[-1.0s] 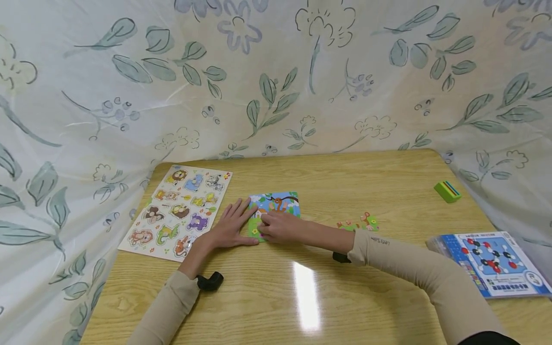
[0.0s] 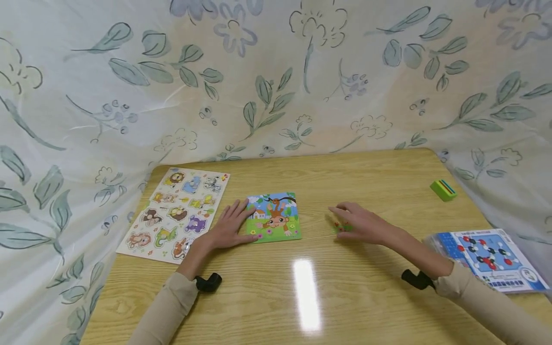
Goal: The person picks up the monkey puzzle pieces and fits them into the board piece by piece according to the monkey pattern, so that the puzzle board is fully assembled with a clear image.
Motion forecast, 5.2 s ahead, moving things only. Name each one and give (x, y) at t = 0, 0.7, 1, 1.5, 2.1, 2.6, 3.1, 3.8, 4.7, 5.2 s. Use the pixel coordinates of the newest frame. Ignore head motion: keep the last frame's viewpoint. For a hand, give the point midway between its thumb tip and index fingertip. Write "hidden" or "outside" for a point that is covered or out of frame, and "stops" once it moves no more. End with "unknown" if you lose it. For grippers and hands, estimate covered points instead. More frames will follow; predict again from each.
green puzzle piece with pink flower: (342, 228) (342, 228) (342, 228) (343, 230) (344, 229) (333, 237) (303, 227) (273, 230) stops
right hand: (334, 224) (363, 225) (355, 229) (350, 231) (351, 232) (340, 239) (308, 228) (280, 231) (277, 233) (275, 233)

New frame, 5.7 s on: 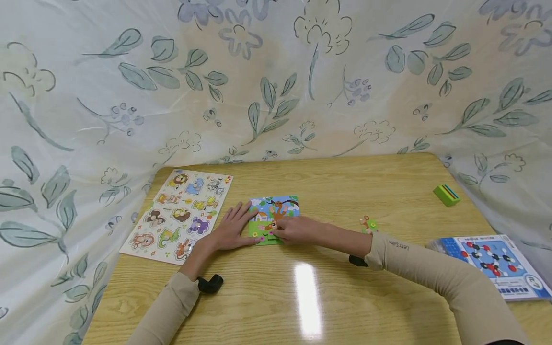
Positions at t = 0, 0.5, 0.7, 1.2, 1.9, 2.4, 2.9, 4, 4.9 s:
right hand: (279, 236) (279, 237) (279, 236) (279, 236) (279, 245) (285, 248) (323, 229) (374, 229) (371, 228)

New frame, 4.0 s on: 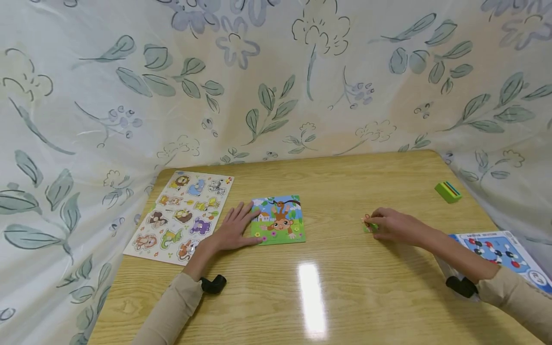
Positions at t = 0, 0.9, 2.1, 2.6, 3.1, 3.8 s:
green corner puzzle piece with orange monkey ear: (371, 224) (370, 225) (295, 230) stops
right hand: (374, 230) (371, 229) (298, 234) (296, 234) (296, 233) (298, 243)

